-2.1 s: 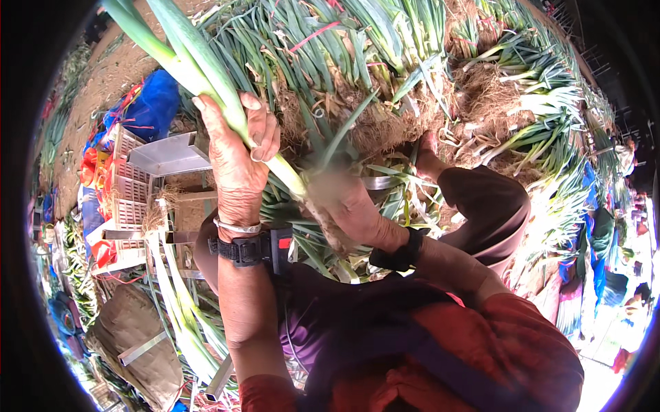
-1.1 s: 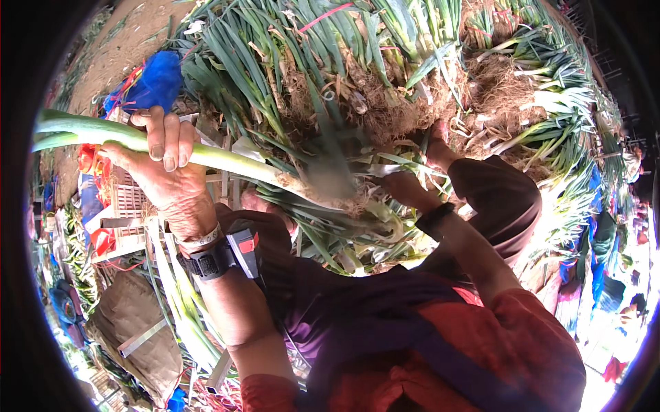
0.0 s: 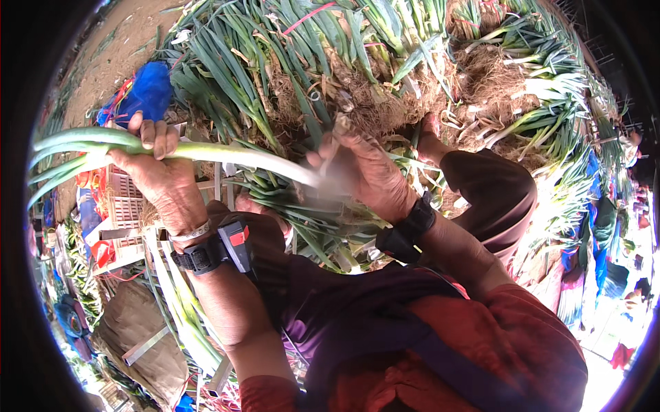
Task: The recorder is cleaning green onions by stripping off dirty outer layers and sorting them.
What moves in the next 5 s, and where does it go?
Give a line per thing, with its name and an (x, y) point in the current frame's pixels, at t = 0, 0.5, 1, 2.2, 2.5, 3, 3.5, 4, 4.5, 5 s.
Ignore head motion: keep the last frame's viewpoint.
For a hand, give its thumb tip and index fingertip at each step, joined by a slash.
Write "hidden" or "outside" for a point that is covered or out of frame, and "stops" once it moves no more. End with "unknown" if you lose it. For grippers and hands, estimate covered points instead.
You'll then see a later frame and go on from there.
green onion with curved white stem: (170, 150) (160, 158) (143, 118) (511, 37) (591, 123) hidden hidden hidden hidden hidden
left hand: (105, 149)/(141, 113) (101, 163)/(132, 124) (144, 118)/(170, 94) (408, 142)/(405, 112) (264, 125)/(289, 110) (168, 101)/(190, 91) (188, 124)/(220, 116) (213, 109)/(242, 102) (219, 116)/(251, 109) (217, 122)/(251, 117)
right hand: (342, 137)/(332, 138) (386, 201)/(379, 189) (283, 192)/(290, 183) (428, 138)/(417, 149) (548, 132)/(542, 128) (450, 85)/(448, 81) (300, 185)/(299, 179) (306, 176)/(305, 170) (302, 187)/(302, 181) (308, 191)/(310, 187)

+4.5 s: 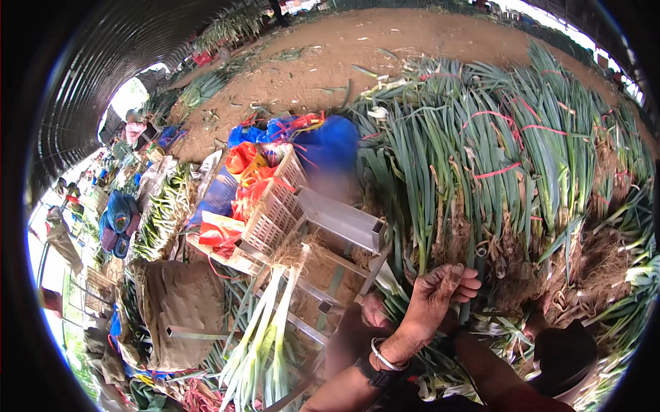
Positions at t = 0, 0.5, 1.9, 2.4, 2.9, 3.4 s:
green onion with slender stem: hidden (428, 227) (469, 247) (492, 227) (482, 227) (473, 236)
left hand: (457, 272)/(472, 274) (452, 274)/(467, 277) (470, 245)/(480, 240) (487, 271)/(492, 269) (479, 272)/(484, 257) (476, 269)/(482, 269)
right hand: (427, 314)/(428, 309) (430, 321)/(432, 317) (462, 327)/(466, 322) (473, 365)/(466, 363) (466, 351)/(462, 349) (459, 363)/(455, 361)

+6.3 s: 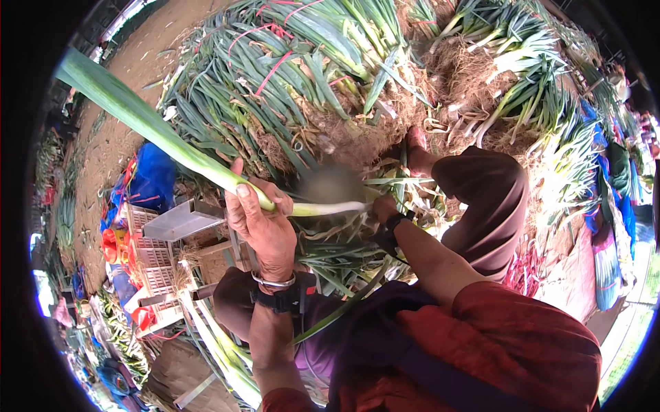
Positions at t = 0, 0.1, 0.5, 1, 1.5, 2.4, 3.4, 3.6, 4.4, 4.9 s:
green onion with slender stem: (222, 177) (227, 176) (155, 220) (169, 219) (166, 238) (575, 124) hidden hidden hidden hidden
green onion with thick leafy top: hidden hidden hidden hidden hidden hidden (258, 129) (258, 129) (233, 154) (247, 161)
left hand: (239, 188)/(239, 161) (244, 189)/(242, 162) (153, 194)/(144, 179) (160, 197)/(156, 186) (134, 225)/(132, 218) (277, 153)/(283, 146) (175, 223)/(182, 211) (172, 222)/(182, 211) (191, 217)/(203, 207) (212, 191)/(213, 186)
right hand: (368, 214)/(374, 211) (372, 212)/(378, 210) (406, 197)/(408, 189) (245, 201)/(247, 192) (372, 178)/(370, 172) (528, 137)/(527, 139) (270, 161)/(270, 154) (274, 159)/(276, 148) (280, 214)/(279, 216) (299, 214)/(305, 212)

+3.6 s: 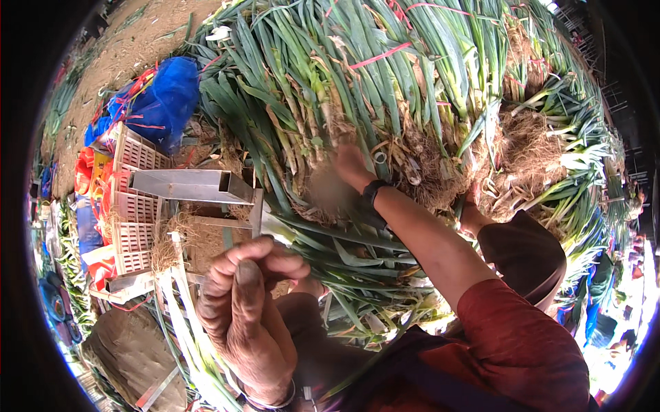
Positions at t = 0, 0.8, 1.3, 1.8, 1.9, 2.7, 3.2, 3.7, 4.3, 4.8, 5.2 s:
green onion with thick leafy top: (330, 108) (310, 135) (358, 171) (384, 202) (380, 199) (340, 205) (398, 169) (391, 123) (324, 194) (342, 228) (305, 257)
left hand: (239, 268)/(258, 244) (280, 264)/(301, 245) (291, 197)/(285, 180) (369, 186)/(366, 170) (375, 189)/(374, 167) (332, 198)/(333, 170) (425, 241)/(426, 199) (380, 233)/(383, 213) (319, 196)/(355, 177) (283, 236)/(391, 238) (210, 285)/(362, 256)
right hand: (333, 152)/(339, 140) (339, 236)/(334, 236) (385, 259)/(389, 257) (422, 301)/(423, 280) (424, 276)/(420, 251) (420, 282)/(412, 260) (397, 263)/(406, 242) (396, 269)/(400, 252) (376, 294)/(371, 278) (389, 248)/(381, 248) (397, 250)/(398, 241)

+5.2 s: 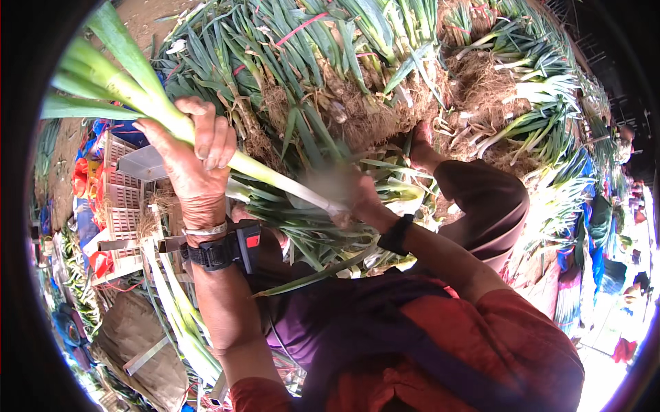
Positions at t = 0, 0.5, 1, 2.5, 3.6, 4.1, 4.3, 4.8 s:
green onion with thick leafy top: (186, 130) (172, 152) (165, 181) (182, 145) (585, 147) hidden hidden hidden
large green onion with long leaves: hidden hidden hidden hidden hidden hidden (235, 75) (215, 80)
left hand: (133, 128)/(192, 104) (118, 127)/(157, 101) (121, 153)/(136, 143) (143, 133)/(161, 119) (467, 142)/(456, 130) (167, 127)/(176, 114) (158, 153)/(166, 140) (154, 170)/(168, 166)
right hand: (335, 184)/(337, 176) (317, 241)/(303, 220) (318, 260)/(306, 259) (300, 172)/(291, 159) (535, 161)/(540, 159) (394, 96)/(392, 95) (315, 109)/(314, 111) (239, 135)/(244, 129)

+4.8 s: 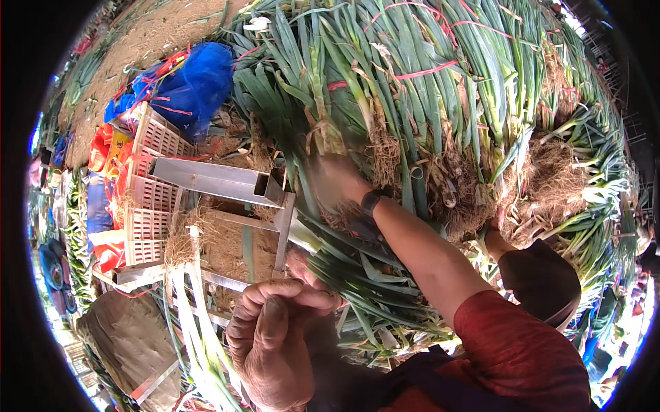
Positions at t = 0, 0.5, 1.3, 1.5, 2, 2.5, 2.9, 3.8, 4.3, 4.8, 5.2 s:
large green onion with long leaves: (324, 118) (412, 216) hidden hidden (460, 353) (469, 342) hidden hidden hidden hidden hidden
left hand: (264, 306)/(280, 290) (302, 267)/(315, 249) (423, 284)/(421, 280) (418, 260)/(415, 252) (366, 222)/(365, 184) (371, 229)/(393, 199) (422, 217)/(434, 192) (401, 192)/(418, 152) (353, 192)/(374, 189) (337, 184)/(403, 177) (346, 172)/(365, 138)
right hand: (313, 174)/(319, 167) (393, 304)/(391, 309) (464, 317)/(468, 299) (456, 318)/(466, 302) (423, 296)/(419, 273) (406, 276)/(400, 265) (430, 279)/(430, 269) (473, 289)/(480, 276) (447, 291)/(448, 280) (430, 316)/(428, 312) (426, 322)/(417, 319)

